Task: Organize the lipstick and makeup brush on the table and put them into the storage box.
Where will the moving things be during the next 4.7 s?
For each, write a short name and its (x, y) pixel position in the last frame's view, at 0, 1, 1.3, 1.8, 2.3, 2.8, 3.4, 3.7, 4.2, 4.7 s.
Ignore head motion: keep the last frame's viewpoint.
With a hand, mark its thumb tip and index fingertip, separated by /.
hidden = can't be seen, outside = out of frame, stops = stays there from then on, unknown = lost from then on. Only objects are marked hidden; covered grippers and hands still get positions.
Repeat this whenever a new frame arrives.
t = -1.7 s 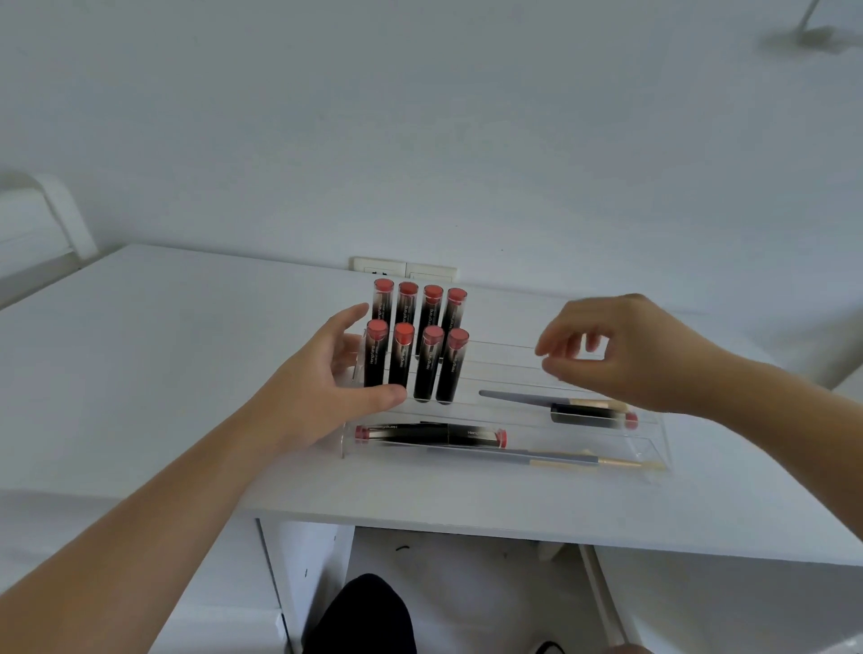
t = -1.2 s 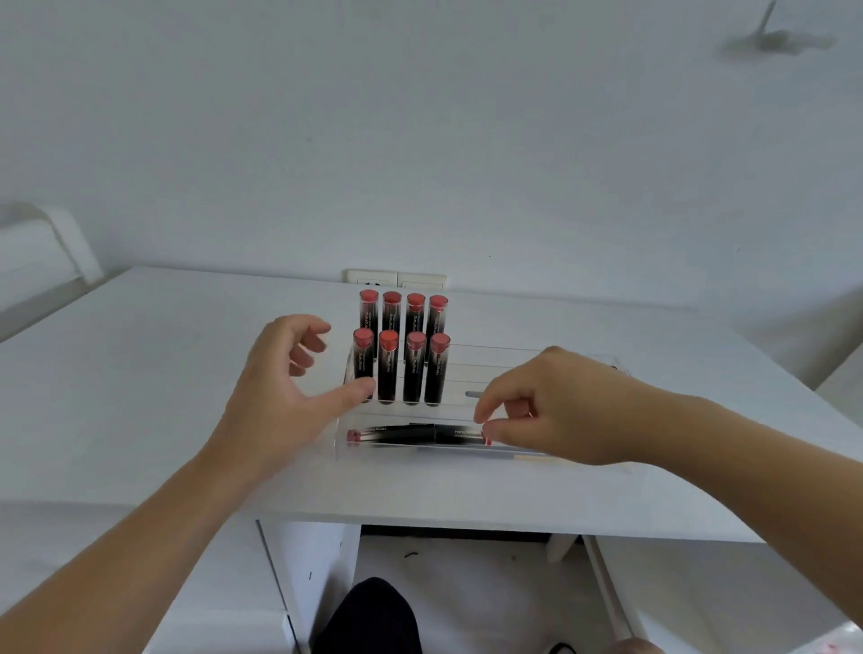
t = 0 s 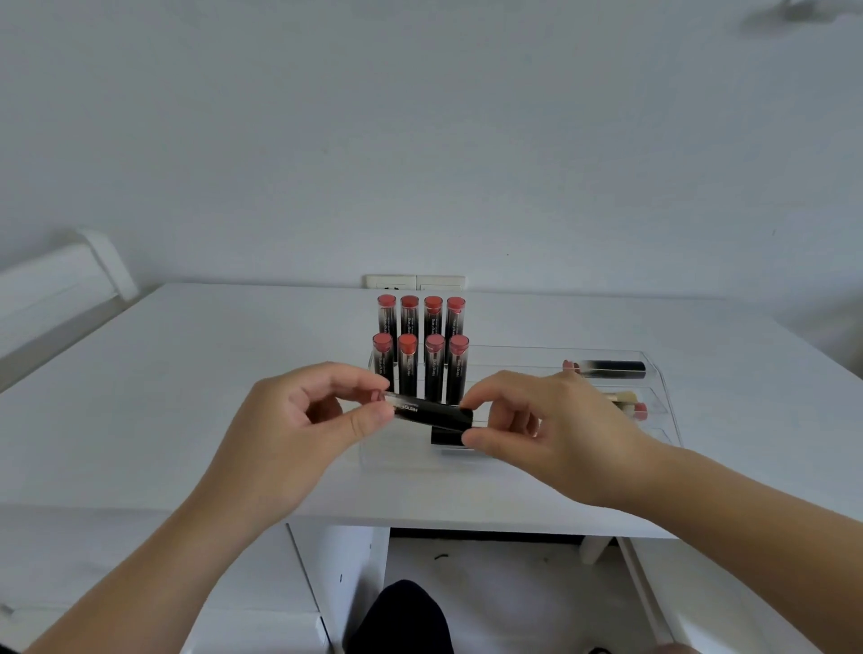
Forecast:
black lipstick with pink cap: (423, 410) (381, 415) (383, 415) (382, 414) (382, 414) (380, 412) stops
black lipstick with coral cap: (448, 437) (448, 437) (448, 437) (448, 437) (448, 437) (448, 437) (448, 437) (468, 437) (471, 438) (486, 397)
left hand: (383, 410)/(388, 384) (378, 401)/(388, 383) (380, 400)/(389, 382) (379, 397)/(386, 381) (379, 397)/(386, 381) (379, 405)/(388, 378) (381, 416)/(373, 355) (462, 473)/(466, 415) (490, 480)/(463, 411) (473, 455)/(460, 381)
right hand: (467, 433)/(460, 412) (430, 348)/(428, 332) (431, 350)/(433, 347) (426, 350)/(429, 344) (429, 338)/(441, 328) (497, 429)/(503, 437) (499, 409)/(536, 433) (510, 417)/(535, 447) (505, 425)/(512, 442) (522, 389)/(518, 409)

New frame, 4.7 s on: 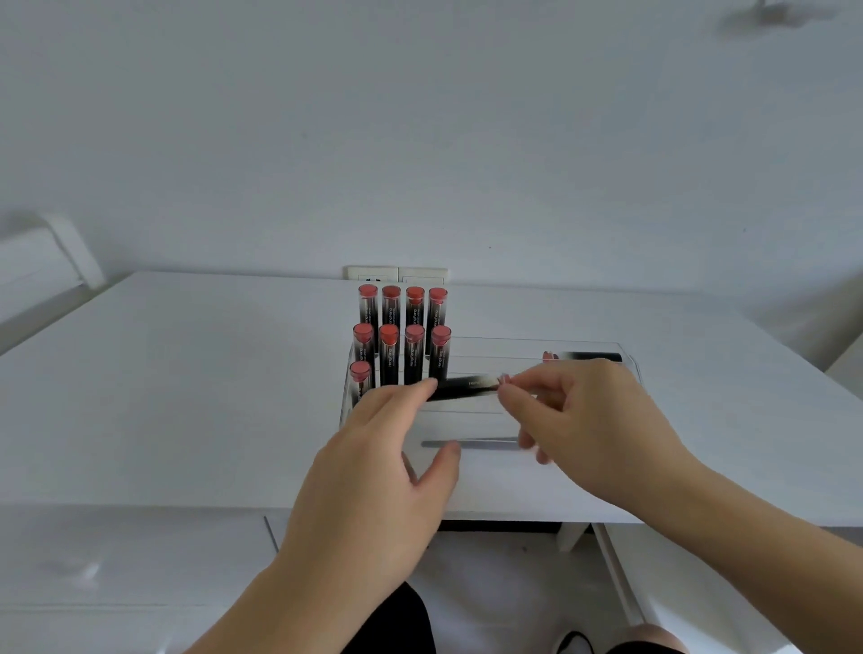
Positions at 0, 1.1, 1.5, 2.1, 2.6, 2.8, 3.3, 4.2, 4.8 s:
black lipstick with coral cap: (467, 387) (398, 404) (391, 409) (383, 402) stops
black lipstick with pink cap: (583, 357) (583, 357) (583, 357) (583, 357) (583, 357) (583, 357) (583, 357) (571, 344) (462, 385)
left hand: (454, 445)/(442, 372) (387, 462)/(347, 340) (382, 451)/(374, 341) (382, 449)/(379, 346) (381, 452)/(379, 348) (384, 451)/(379, 348) (383, 458)/(361, 349) (383, 455)/(362, 346) unknown
right hand: (503, 380)/(499, 399) (406, 389)/(399, 366) (398, 398)/(391, 371) (386, 402)/(381, 361) (390, 408)/(386, 359) (385, 411)/(391, 351) (473, 381)/(465, 354) (560, 354)/(544, 355) (475, 367)/(466, 350)

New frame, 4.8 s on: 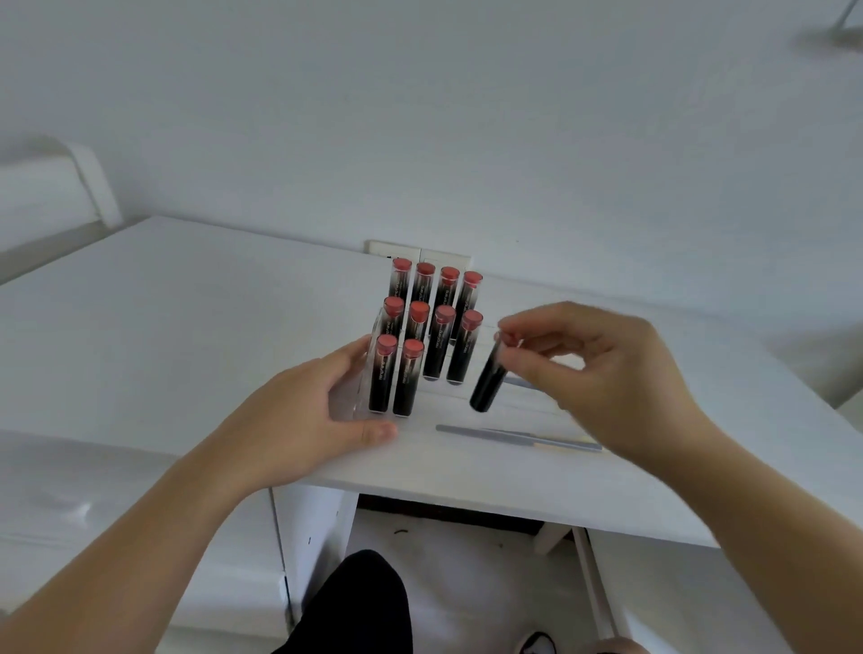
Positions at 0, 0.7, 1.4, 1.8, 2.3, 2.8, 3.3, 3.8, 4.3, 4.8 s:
black lipstick with pink cap: (494, 372) (436, 387) stops
black lipstick with pink cap: (597, 405) (597, 405) (597, 405) (597, 405) (597, 405) (604, 387) (659, 385) (676, 408) (664, 371) (514, 382)
right hand: (507, 356)/(502, 336) (452, 374)/(445, 353) (438, 375)/(435, 347) (438, 379)/(437, 344) (578, 386)/(544, 385) (598, 391)/(580, 387) (656, 376)/(647, 362) (696, 428)/(659, 405) (646, 376)/(626, 372) (516, 390)/(508, 337)

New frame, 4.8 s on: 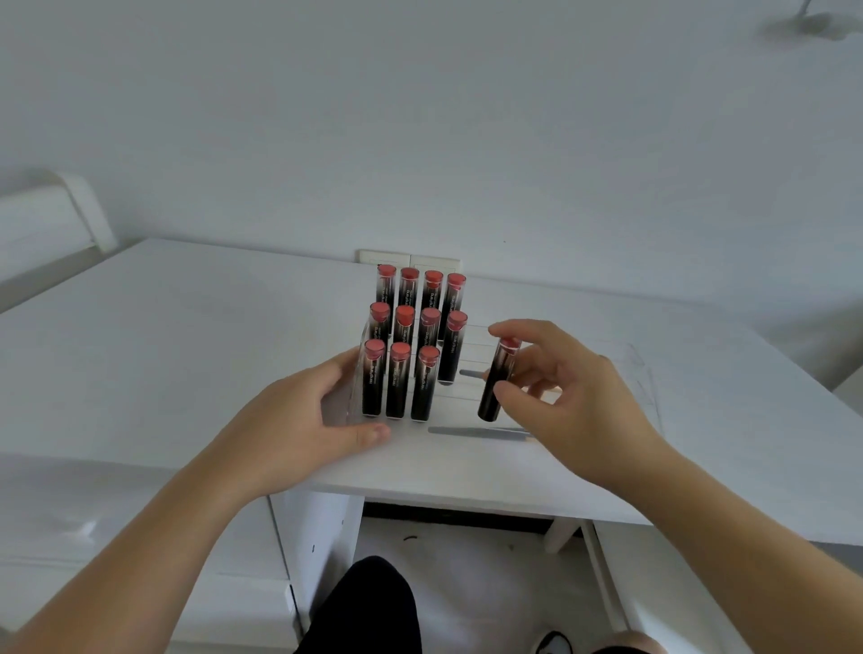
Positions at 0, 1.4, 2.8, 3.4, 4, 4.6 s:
black lipstick with pink cap: (498, 379) (449, 387) stops
right hand: (502, 386)/(490, 335) (460, 389)/(451, 355) (461, 393)/(466, 339) (540, 439)/(525, 421) (552, 431)/(555, 433) (553, 427)/(575, 431)

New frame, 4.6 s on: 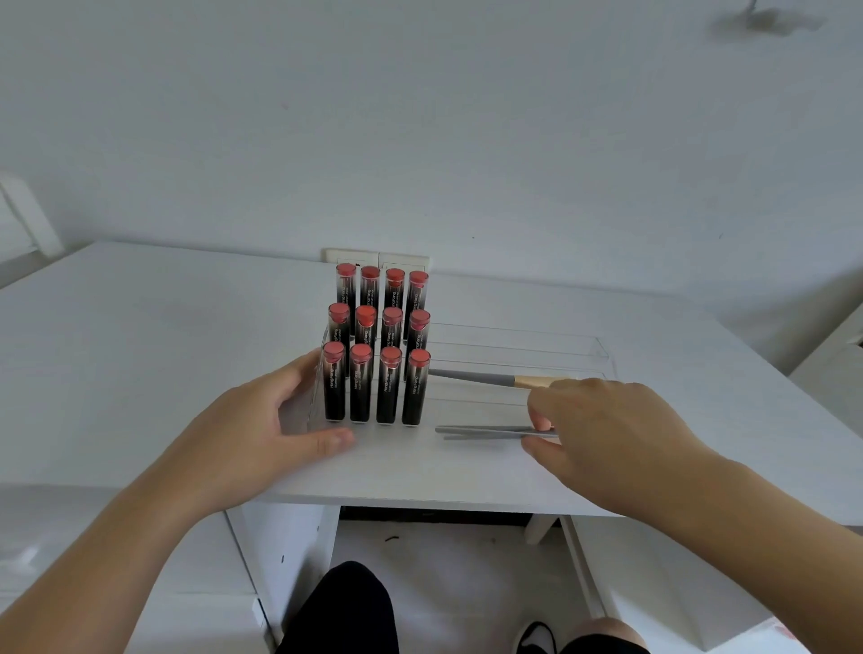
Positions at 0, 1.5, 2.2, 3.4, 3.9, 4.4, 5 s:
gray-handled makeup brush: (526, 430) (519, 426) (535, 336) (522, 350) stops
right hand: (518, 424)/(540, 426) (516, 416)/(518, 420) (541, 333)/(554, 341) (501, 366)/(496, 370) (509, 367)/(506, 373) (512, 429)/(514, 431) (517, 436)/(506, 425)

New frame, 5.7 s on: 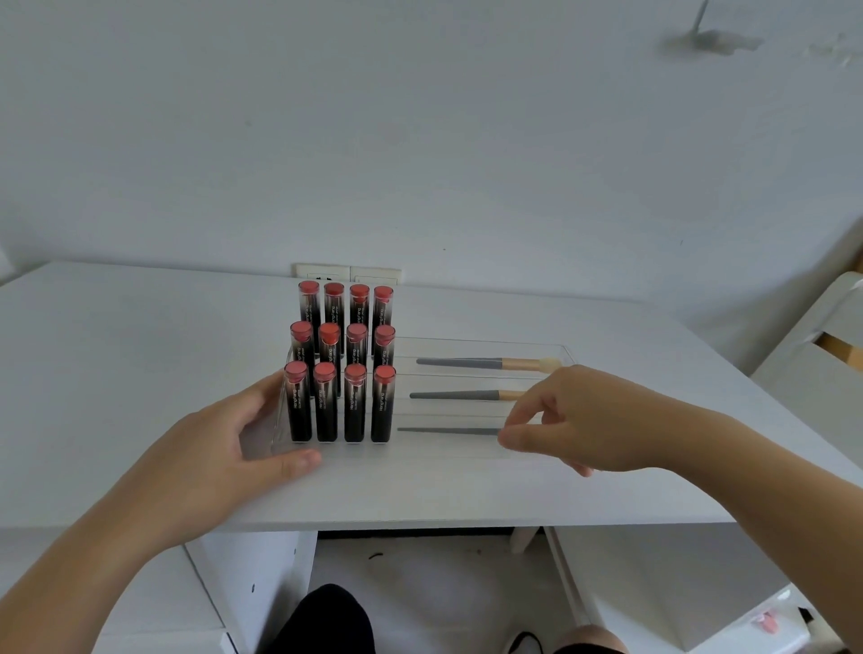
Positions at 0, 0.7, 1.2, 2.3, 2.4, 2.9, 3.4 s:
left hand: (321, 461)/(309, 357) (321, 460)/(309, 357) (319, 460)/(304, 349) (320, 459)/(311, 354) (320, 460)/(310, 354) (319, 462)/(306, 361) (318, 435)/(297, 353)
right hand: (496, 428)/(506, 443) (491, 388)/(505, 409) (503, 342)/(499, 355) (513, 349)/(529, 346) (512, 341)/(528, 340) (591, 350)/(577, 347) (579, 388)/(561, 381)

